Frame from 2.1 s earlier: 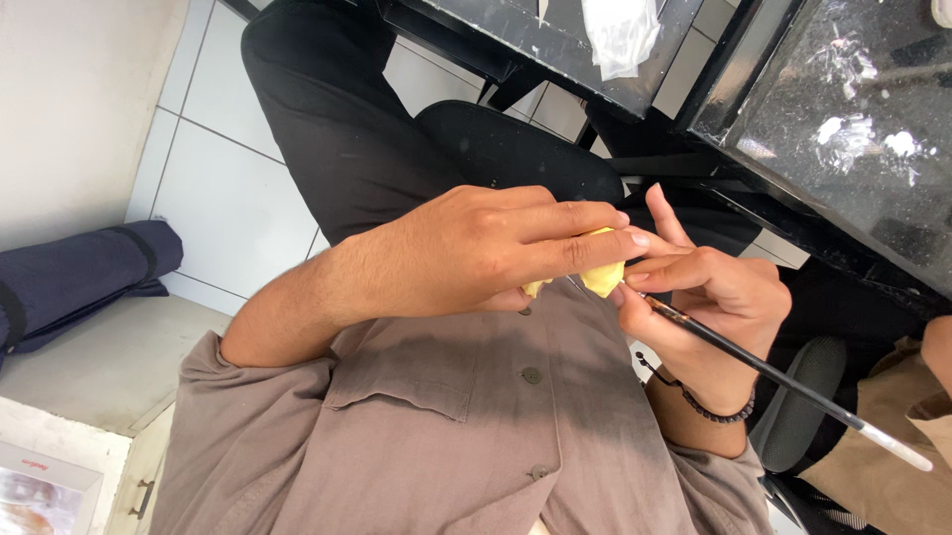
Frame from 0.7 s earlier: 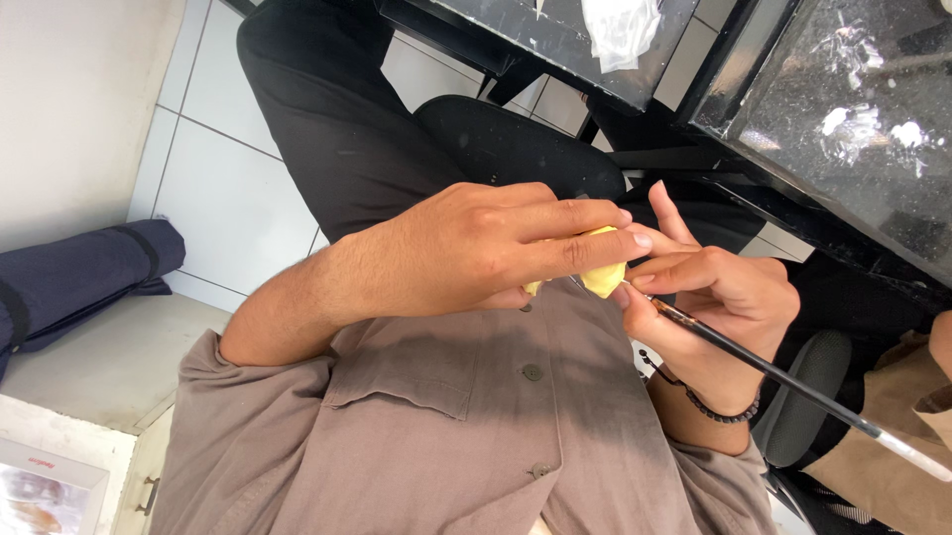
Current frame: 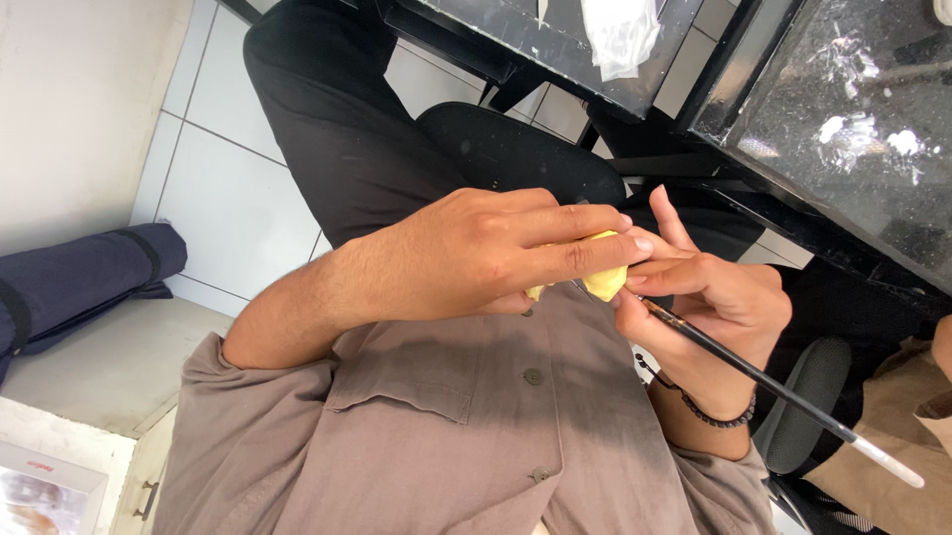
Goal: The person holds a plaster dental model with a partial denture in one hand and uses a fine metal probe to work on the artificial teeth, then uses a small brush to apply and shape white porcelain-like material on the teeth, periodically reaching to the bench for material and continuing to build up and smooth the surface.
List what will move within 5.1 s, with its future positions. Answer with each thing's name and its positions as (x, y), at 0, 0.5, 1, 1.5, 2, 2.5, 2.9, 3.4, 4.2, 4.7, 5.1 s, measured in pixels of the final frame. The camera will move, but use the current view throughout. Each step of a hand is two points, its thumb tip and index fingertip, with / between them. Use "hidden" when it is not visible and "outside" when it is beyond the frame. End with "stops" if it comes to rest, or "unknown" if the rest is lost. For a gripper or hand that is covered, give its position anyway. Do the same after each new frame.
yellow plaster dental model: (591, 270) (591, 273) (591, 273) (590, 273) (591, 273) (591, 272) (589, 273) (582, 278) outside outside outside
black brush with white end: (759, 377) (756, 381) (751, 383) (746, 388) (744, 389) (743, 390) (744, 390) (802, 378) outside (799, 103) (621, 34)
left hand: (526, 286)/(645, 246) (531, 284)/(641, 247) (529, 283)/(640, 249) (528, 282)/(637, 250) (531, 282)/(640, 248) (531, 281)/(638, 248) (540, 280)/(632, 249) (533, 290)/(612, 256) outside outside outside
right hand: (624, 278)/(634, 282) (624, 283)/(635, 285) (623, 284)/(633, 285) (620, 288)/(629, 289) (618, 289)/(628, 293) (615, 290)/(625, 290) (624, 286)/(638, 291) (716, 321)/(750, 318) outside (776, 81)/(779, 76) (611, 27)/outside

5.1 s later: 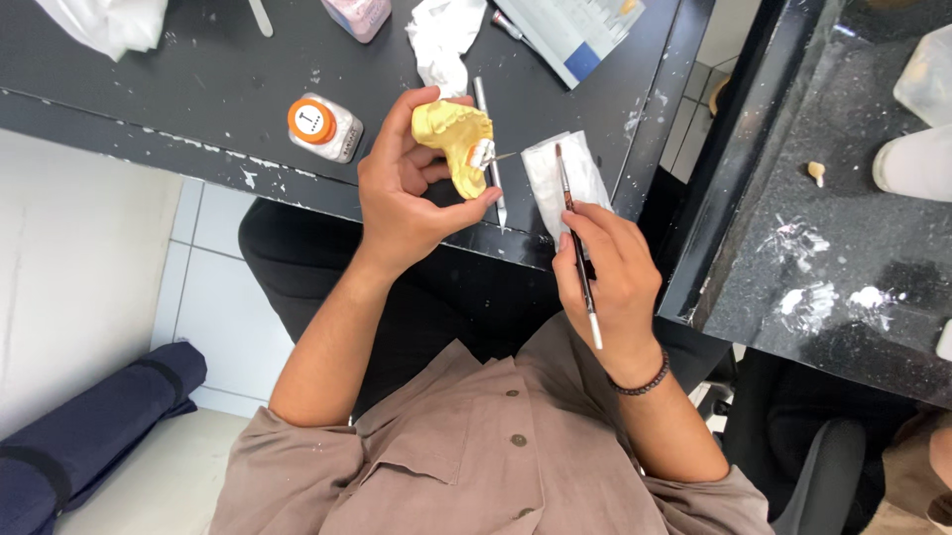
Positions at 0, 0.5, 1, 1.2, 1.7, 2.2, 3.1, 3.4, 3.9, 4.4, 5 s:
yellow plaster dental model: (455, 141) (460, 141) (528, 302) (560, 354) (574, 399) (555, 432) (578, 463) (574, 441) (587, 499) stops
black brush with white end: (577, 247) (675, 308) (781, 443) (734, 497) outside (664, 496) (706, 504) (755, 519) outside outside outside
left hand: (496, 192)/(438, 94) (496, 194)/(441, 99) (519, 354)/(538, 245) (542, 392)/(575, 295) (537, 408)/(591, 356) (592, 483)/(544, 429) (546, 487)/(581, 422) (544, 478)/(561, 412) (549, 512)/(588, 503) stops
right hand: (568, 236)/(569, 215) (641, 263)/(637, 248) (718, 374)/(728, 367) (658, 428)/(669, 421) (653, 517)/(679, 533) (598, 464)/(591, 411) (618, 457)/(613, 428) (668, 456)/(652, 429) outside outside outside

